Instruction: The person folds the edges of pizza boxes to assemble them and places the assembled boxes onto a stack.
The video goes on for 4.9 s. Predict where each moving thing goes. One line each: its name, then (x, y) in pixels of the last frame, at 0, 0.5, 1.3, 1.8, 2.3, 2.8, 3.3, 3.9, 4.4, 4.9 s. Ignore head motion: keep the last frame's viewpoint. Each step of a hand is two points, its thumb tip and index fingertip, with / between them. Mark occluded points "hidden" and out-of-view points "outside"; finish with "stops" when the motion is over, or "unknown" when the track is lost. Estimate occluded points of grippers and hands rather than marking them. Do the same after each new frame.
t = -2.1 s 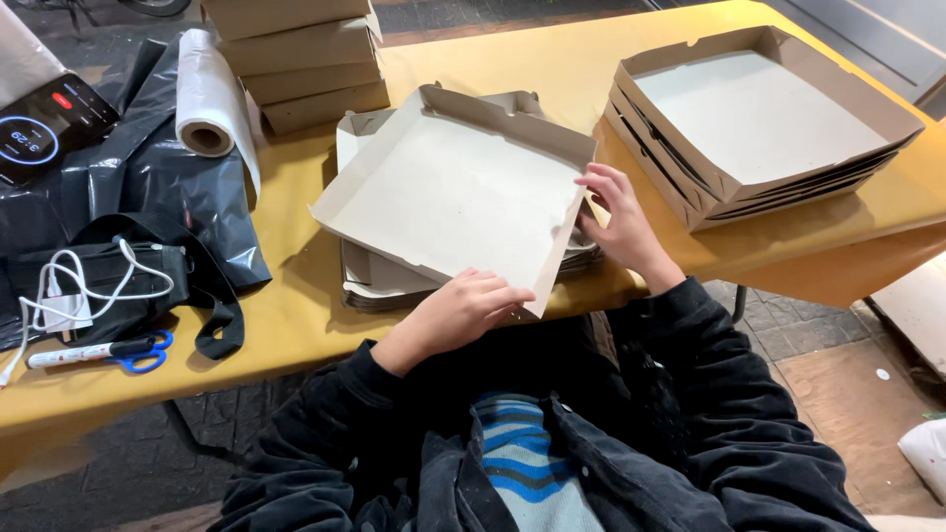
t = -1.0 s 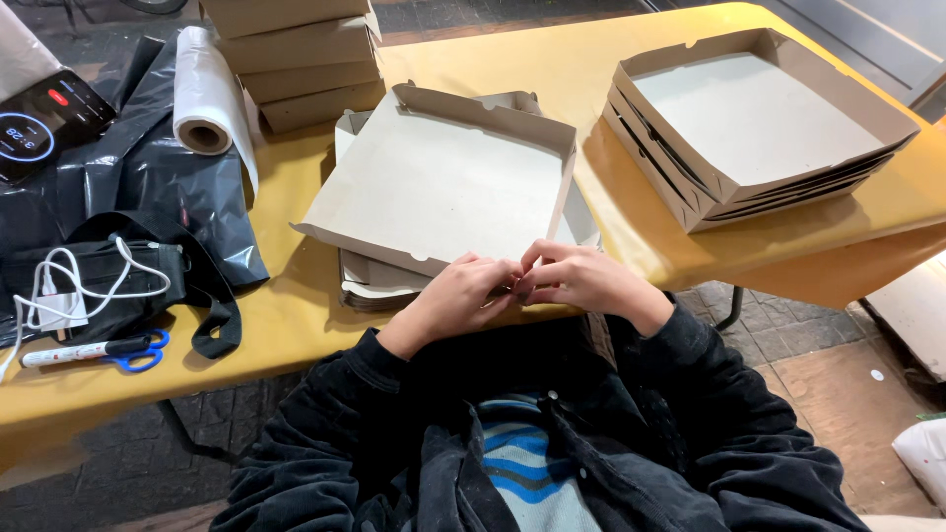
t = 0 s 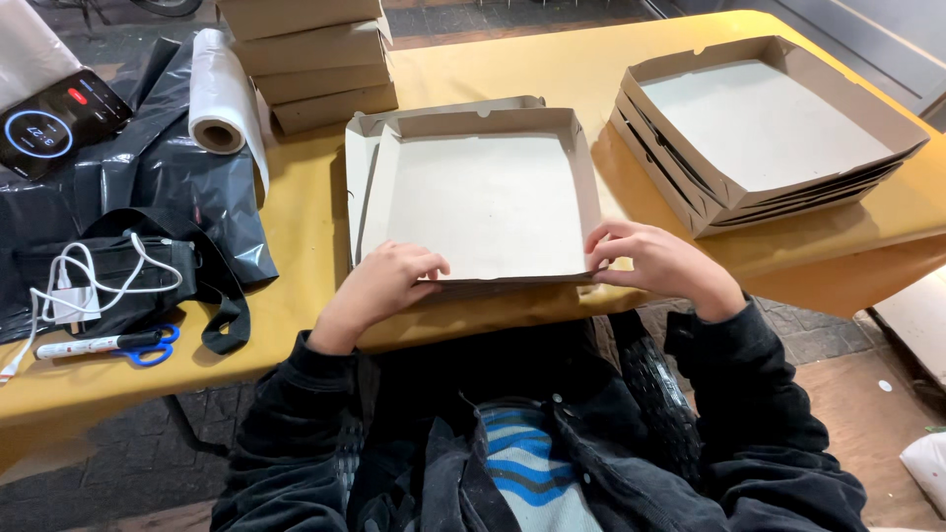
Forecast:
cardboard pizza box tray: (482, 199) (496, 203) (467, 196) (464, 193) (463, 191) (464, 190) (477, 198) (491, 198) (485, 202) (481, 206)
left hand: (440, 288)/(440, 277) (425, 316)/(430, 310) (493, 312)/(500, 306) (497, 304)/(500, 300) (488, 306)/(514, 263) (476, 304)/(506, 266) (404, 267)/(418, 263) (386, 272)/(392, 275) (445, 302)/(452, 298) (497, 313)/(509, 307)
right hand: (593, 280)/(595, 275) (632, 253)/(633, 243) (584, 233)/(592, 182) (515, 308)/(502, 287) (499, 312)/(490, 304) (501, 309)/(497, 299) (550, 304)/(538, 292) (611, 268)/(601, 262) (607, 234)/(597, 214) (583, 245)/(571, 211)

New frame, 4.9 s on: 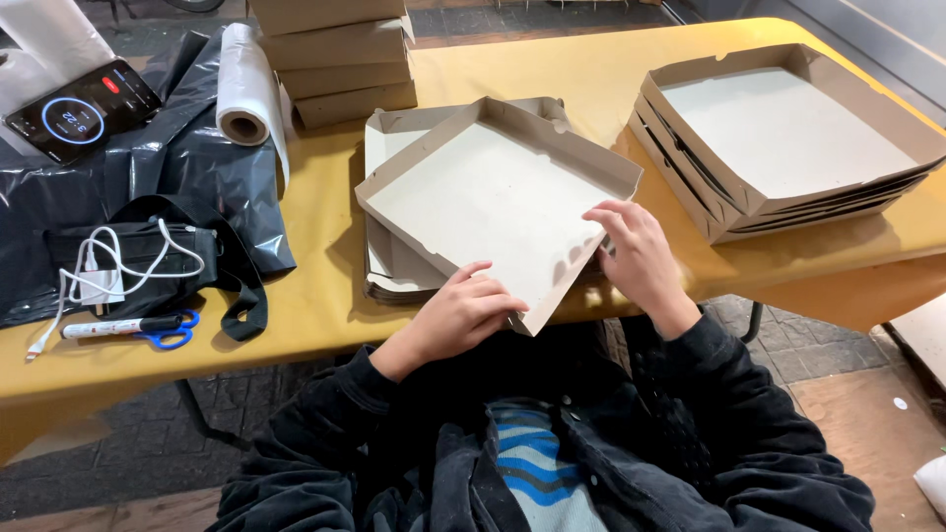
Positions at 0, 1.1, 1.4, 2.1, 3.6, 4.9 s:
cardboard pizza box tray: (498, 207) (497, 203) (497, 201) (511, 196) (828, 106) (807, 115)
left hand: (511, 313)/(523, 308) (500, 320)/(532, 272) (506, 318)/(533, 278) (507, 302)/(527, 278) (521, 298)/(530, 272) (494, 275)/(496, 271)
right hand: (598, 250)/(588, 214) (509, 326)/(502, 307) (508, 322)/(503, 308) (515, 316)/(528, 306) (758, 173)/(765, 169) (692, 188)/(694, 182)

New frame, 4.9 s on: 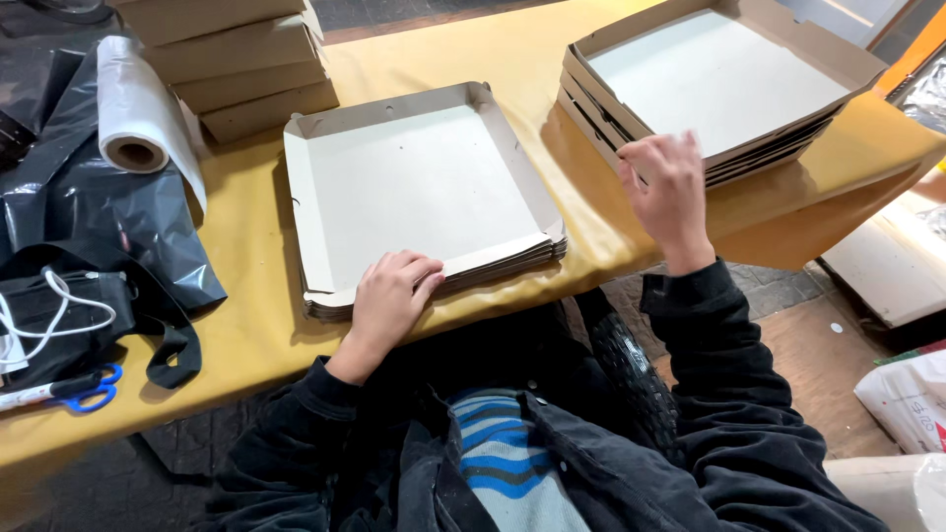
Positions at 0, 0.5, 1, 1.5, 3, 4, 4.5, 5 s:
cardboard pizza box tray: (417, 192) (417, 192) (414, 183) (414, 178) (417, 184) (430, 196) (402, 205) (388, 197)
left hand: (440, 276)/(442, 271) (442, 273)/(440, 259) (427, 256)/(441, 246) (430, 236)/(444, 227) (445, 248)/(458, 239) (417, 319)/(416, 317) (488, 309)/(499, 294) (467, 302)/(468, 288)
right hand: (622, 162)/(622, 156) (564, 220)/(555, 213) (560, 223)/(554, 214) (563, 213)/(552, 202) (549, 209)/(552, 190) (578, 200)/(575, 184) (532, 227)/(518, 194) (490, 305)/(475, 300)

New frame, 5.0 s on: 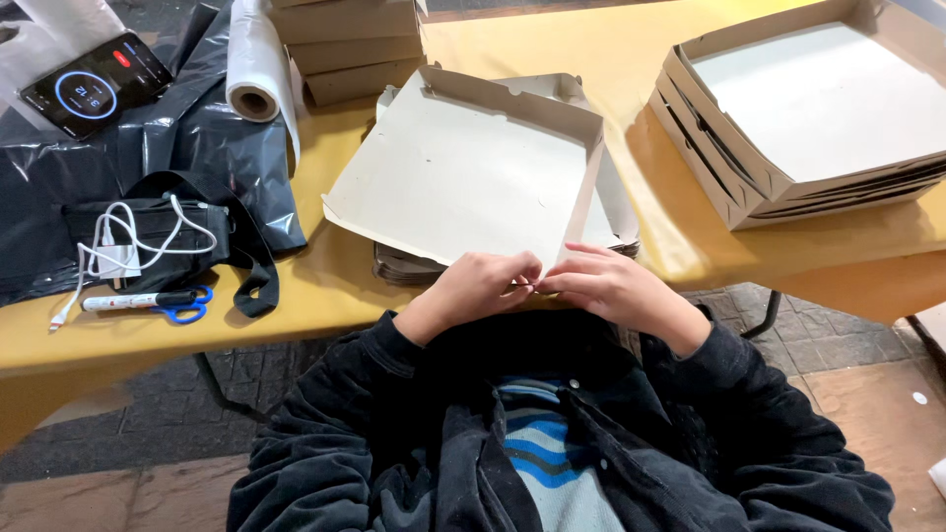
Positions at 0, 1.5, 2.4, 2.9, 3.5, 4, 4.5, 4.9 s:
cardboard pizza box tray: (473, 174) (472, 180) (499, 187) (484, 192) (481, 181) (481, 176) (483, 173) (505, 174)
left hand: (528, 290)/(532, 277) (444, 259)/(444, 251) (463, 304)/(467, 306) (525, 308)/(530, 296) (523, 292)/(531, 267) (510, 297)/(534, 261) (510, 283)/(536, 259) (458, 258)/(460, 244)
right hand: (553, 296)/(539, 289) (553, 287)/(558, 262) (639, 215)/(654, 196) (597, 235)/(607, 208) (536, 301)/(525, 292) (527, 302)/(521, 289) (524, 297)/(524, 276) (589, 275)/(584, 262)

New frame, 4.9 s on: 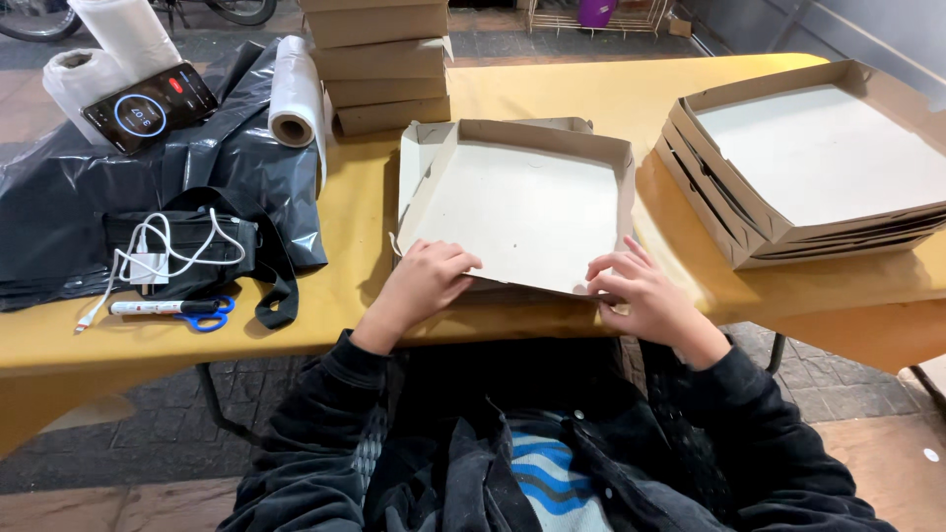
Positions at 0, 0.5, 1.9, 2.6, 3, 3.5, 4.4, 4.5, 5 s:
cardboard pizza box tray: (520, 207) (542, 212) (524, 207) (523, 203) (522, 207) (545, 192) (814, 136) (819, 137) (828, 134)
left hand: (471, 284)/(474, 270) (450, 290)/(454, 283) (508, 312)/(523, 290) (506, 325)/(512, 297) (518, 323)/(504, 294) (538, 292)/(534, 277) (767, 177)/(776, 179) (768, 177)/(777, 177) (775, 199)/(773, 180)
right hand: (597, 306)/(593, 293) (650, 299)/(642, 288) (518, 326)/(515, 319) (514, 317)/(512, 300) (533, 298)/(535, 288) (576, 280)/(572, 279) (824, 210)/(822, 204) (831, 210)/(828, 198) (794, 211)/(848, 174)

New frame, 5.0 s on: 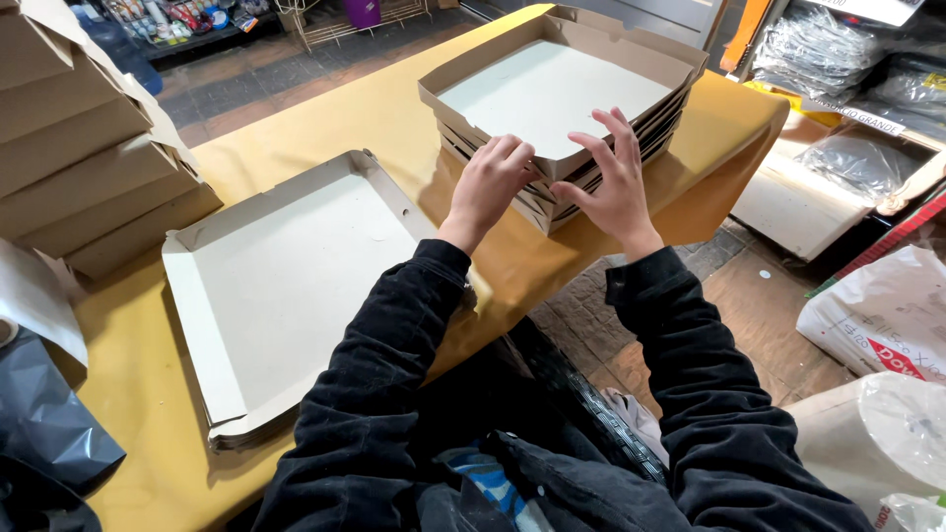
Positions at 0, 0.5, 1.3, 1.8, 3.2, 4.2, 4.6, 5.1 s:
cardboard pizza box tray: (300, 284) (300, 284) (300, 284) (300, 284) (291, 275) (291, 280) (297, 279) (319, 283)
left hand: (538, 170)/(526, 156) (543, 188)/(544, 157) (354, 351)/(348, 334) (327, 389)/(318, 365) (296, 351)/(301, 352) (300, 352)/(306, 353) (316, 356)/(313, 358) (304, 433)/(302, 414)
right hand: (547, 184)/(570, 136) (558, 180)/(579, 140) (395, 256)/(387, 237) (411, 297)/(400, 293) (427, 269)/(415, 248) (421, 267)/(416, 258) (364, 355)/(355, 336) (410, 321)/(404, 324)

